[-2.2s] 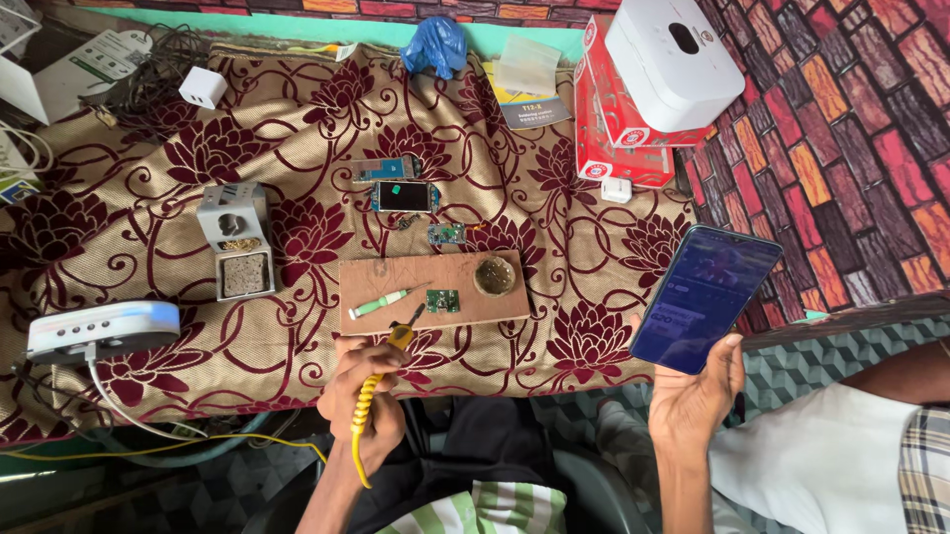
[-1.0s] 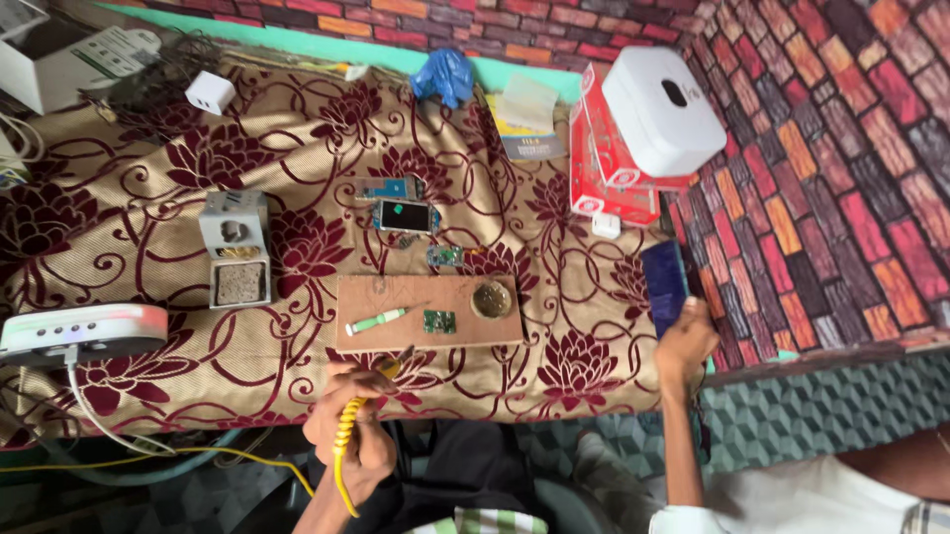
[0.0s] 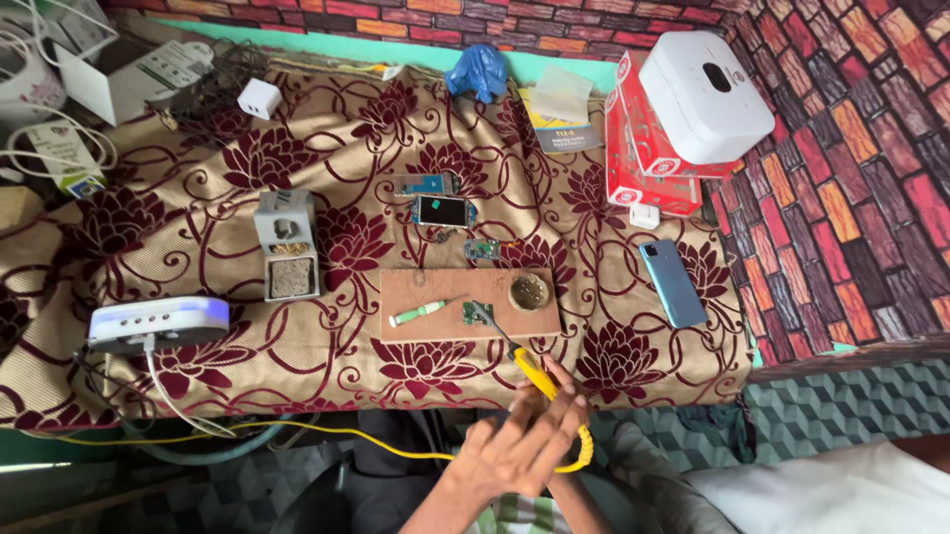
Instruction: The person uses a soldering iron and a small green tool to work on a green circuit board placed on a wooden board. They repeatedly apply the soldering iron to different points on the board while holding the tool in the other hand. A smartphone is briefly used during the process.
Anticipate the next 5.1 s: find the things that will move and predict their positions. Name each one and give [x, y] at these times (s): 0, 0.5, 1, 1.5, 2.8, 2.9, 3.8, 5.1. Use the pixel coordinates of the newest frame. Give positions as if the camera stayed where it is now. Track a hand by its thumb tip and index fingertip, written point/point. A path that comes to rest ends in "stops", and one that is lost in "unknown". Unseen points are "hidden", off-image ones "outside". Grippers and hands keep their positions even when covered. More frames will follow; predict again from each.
yellow soldering iron: [531, 369] [622, 340] [603, 331] [592, 334] [607, 334] [604, 334] [601, 339] [595, 337]
green and white screwdriver: [425, 310] [425, 310] [438, 305] [449, 308] [436, 324] [447, 329] [476, 320] [450, 317]
left hand: [569, 419]/[574, 398] [438, 335]/[417, 309] [415, 320]/[411, 309] [416, 311]/[422, 309] [401, 339]/[404, 329] [408, 347]/[413, 342] [434, 346]/[445, 324] [421, 342]/[420, 342]
right hand: [542, 377]/[544, 355] [651, 349]/[637, 338] [624, 340]/[615, 330] [612, 340]/[607, 330] [624, 341]/[618, 331] [624, 340]/[617, 330] [625, 342]/[617, 334] [629, 341]/[608, 341]

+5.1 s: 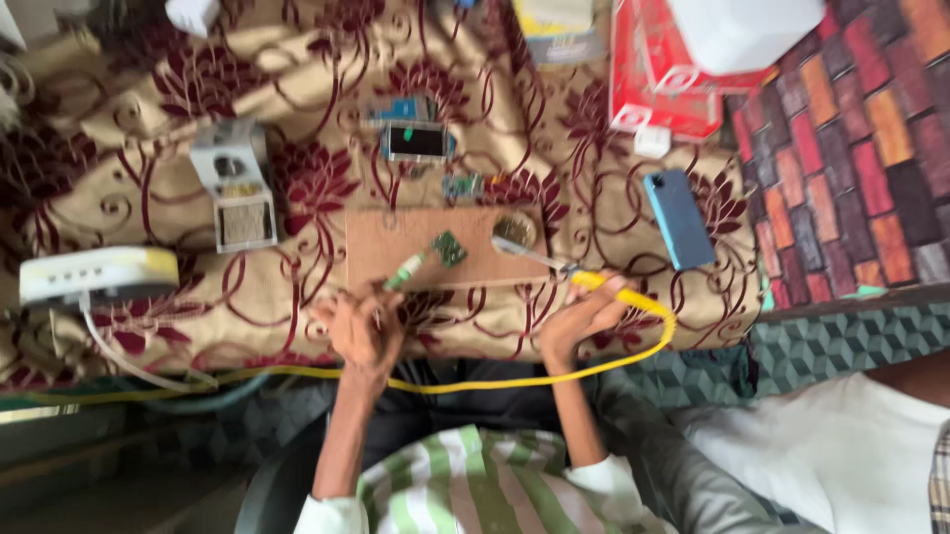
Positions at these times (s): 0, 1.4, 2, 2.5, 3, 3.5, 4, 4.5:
yellow soldering iron: [585, 277] [615, 290] [607, 286] [586, 282] [583, 286] [576, 284] [561, 277] [560, 277]
green and white screwdriver: [407, 268] [445, 266] [389, 254] [396, 256] [365, 231] [397, 241] [426, 231] [429, 232]
left hand: [388, 290]/[383, 292] [406, 285]/[424, 265] [353, 288]/[367, 261] [369, 267]/[378, 254] [342, 242]/[327, 224] [375, 239]/[389, 222] [418, 224]/[426, 214] [421, 225]/[433, 212]
right hand: [623, 282]/[600, 281] [653, 299]/[631, 291] [643, 294]/[621, 286] [629, 286]/[604, 280] [629, 287]/[602, 282] [620, 285]/[596, 279] [598, 277]/[579, 275] [599, 276]/[580, 272]

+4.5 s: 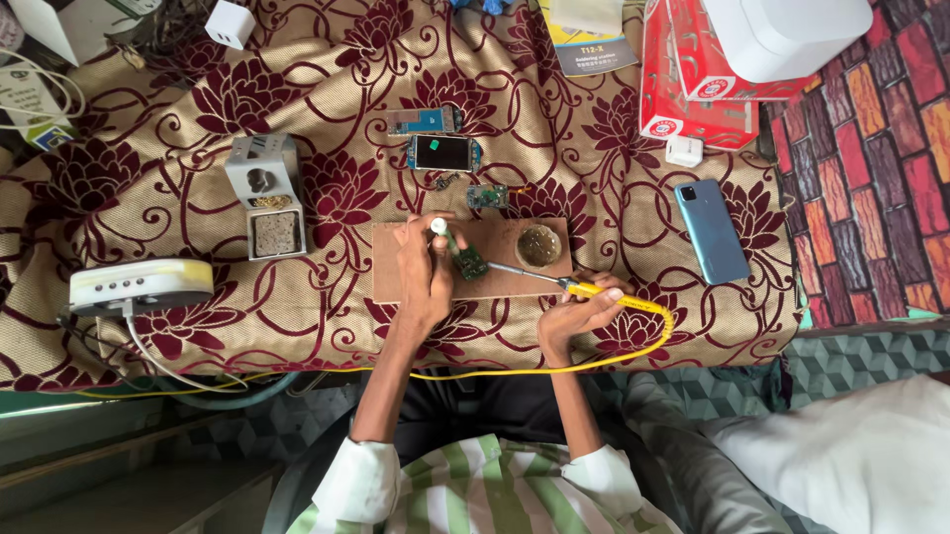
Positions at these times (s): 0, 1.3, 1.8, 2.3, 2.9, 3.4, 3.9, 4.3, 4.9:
yellow soldering iron: [580, 289] [550, 289] [548, 282] [536, 284] [534, 283] [530, 281] [525, 280] [515, 277] [506, 259]
left hand: [439, 233]/[452, 220] [436, 236]/[449, 212] [438, 240]/[446, 212] [442, 251]/[459, 209] [444, 255]/[466, 213] [442, 259]/[465, 217] [442, 255]/[466, 213] [443, 241]/[468, 206] [431, 243]/[438, 204]
right hand: [621, 290]/[602, 285] [576, 283]/[569, 285] [574, 275]/[564, 277] [556, 272]/[553, 278] [552, 270]/[550, 277] [548, 268]/[546, 273] [542, 265]/[539, 274] [519, 260]/[520, 268] [507, 252]/[511, 249]

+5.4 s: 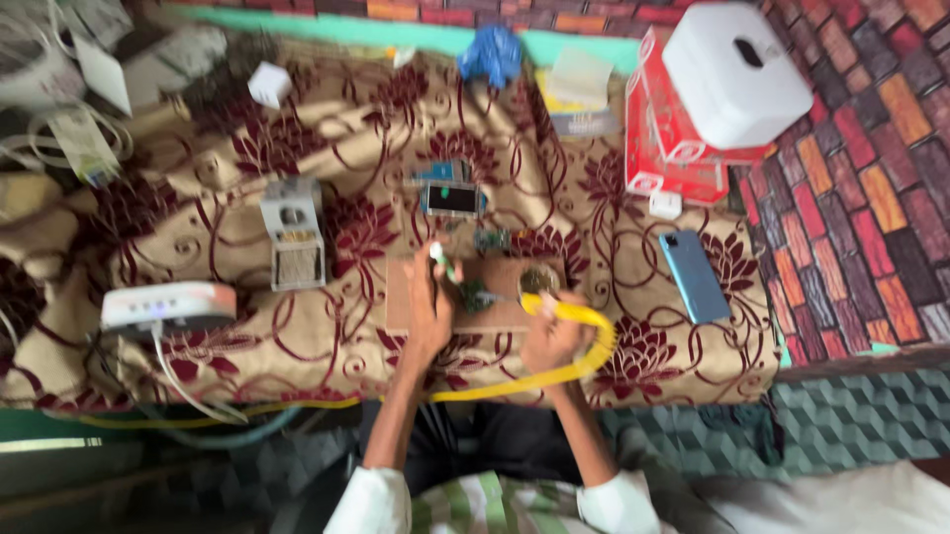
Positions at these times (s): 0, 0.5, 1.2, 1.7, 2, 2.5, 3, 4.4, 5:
yellow soldering iron: [534, 304] [614, 308] [603, 311] [577, 325] [566, 327] [565, 326] [563, 325] [530, 294] [528, 295]
green and white screwdriver: [445, 266] [456, 268] [458, 268] [459, 270] [467, 268] stops
left hand: [439, 262]/[445, 235] [448, 266]/[459, 238] [449, 266]/[461, 238] [453, 268]/[461, 244] [461, 284]/[470, 243] [458, 286]/[469, 241] [459, 284]/[469, 240] [457, 283]/[468, 244] [460, 273]/[465, 243]
right hand: [545, 294]/[548, 294] [643, 312]/[633, 312] [634, 309]/[623, 308] [614, 321]/[588, 318] [600, 321]/[580, 321] [596, 323]/[581, 326] [593, 320]/[578, 323] [522, 291]/[526, 289] [519, 288]/[529, 294]

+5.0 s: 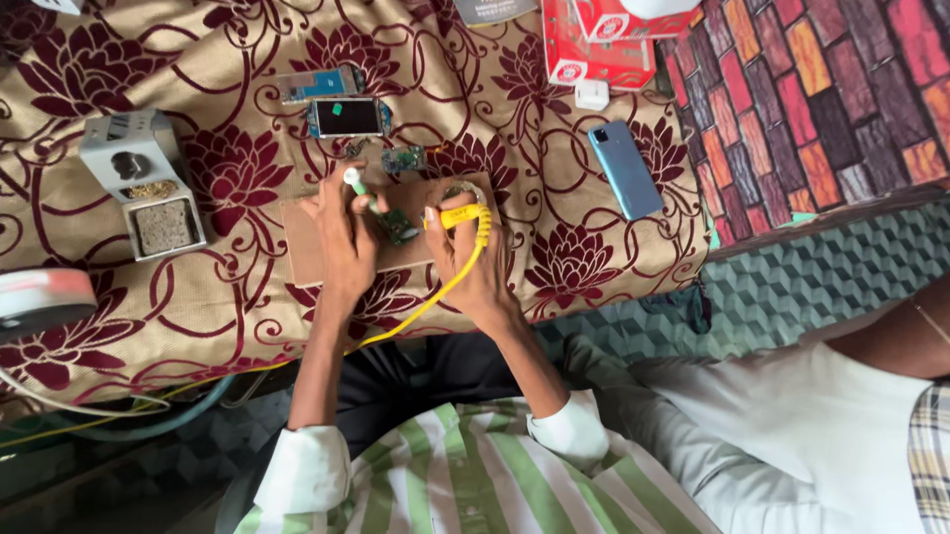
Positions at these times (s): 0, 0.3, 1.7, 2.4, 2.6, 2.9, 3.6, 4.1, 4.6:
yellow soldering iron: [444, 220] [436, 233] [444, 237] [478, 269] [482, 277] [478, 270] [468, 270] [462, 274] [504, 273]
green and white screwdriver: [362, 191] [359, 189] [331, 198] [350, 188] [349, 184] [349, 178] [355, 180] stops
left hand: [360, 205]/[358, 166] [357, 200]/[354, 163] [328, 198]/[330, 188] [336, 211]/[348, 181] [338, 202]/[347, 179] [336, 202]/[342, 171] [341, 190]/[342, 184] [345, 188]/[344, 181] [350, 187]/[343, 173]
right hand: [432, 213]/[445, 218] [421, 216]/[438, 231] [442, 221]/[451, 239] [499, 264]/[496, 269] [507, 273]/[499, 278] [500, 265]/[497, 269] [486, 266]/[487, 273] [483, 269]/[485, 276] [537, 270]/[528, 280]

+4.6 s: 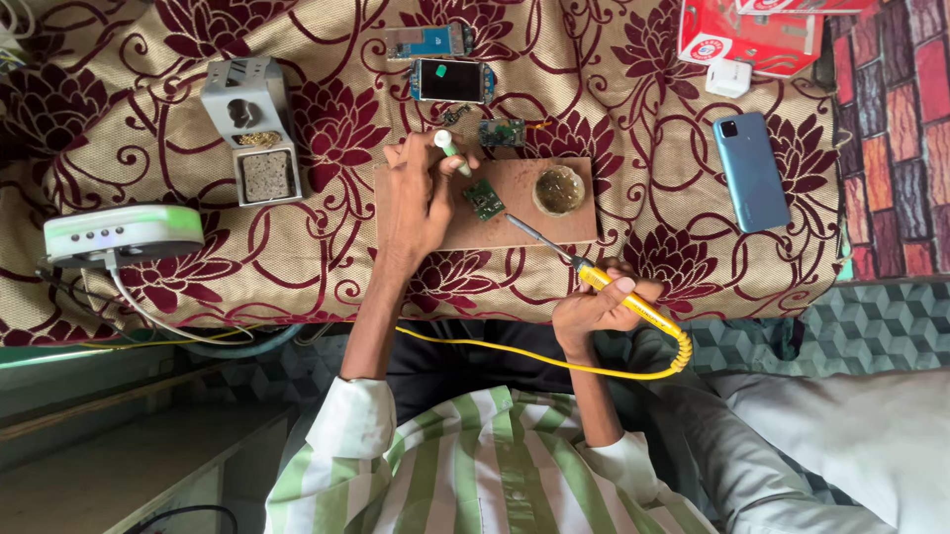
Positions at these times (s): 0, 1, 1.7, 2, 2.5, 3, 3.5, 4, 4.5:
yellow soldering iron: [594, 277] [620, 286] [588, 249] [586, 239] [580, 232] [578, 231] [576, 219] [554, 176] [558, 160]
green and white screwdriver: [456, 157] [429, 188] [431, 169] [428, 165] stops
small square green circuit board: [484, 199] [465, 200] stops
left hand: [446, 161]/[442, 145] [419, 193]/[423, 176] [418, 199]/[429, 167] [422, 203]/[431, 166] [418, 193]/[424, 159] stops
right hand: [633, 283]/[618, 288] [661, 292]/[645, 293] [630, 248]/[621, 237] [626, 232]/[610, 234] [623, 227]/[601, 228] [618, 224]/[600, 225] [613, 204]/[598, 216] [571, 147]/[571, 171] [565, 138]/[566, 155]

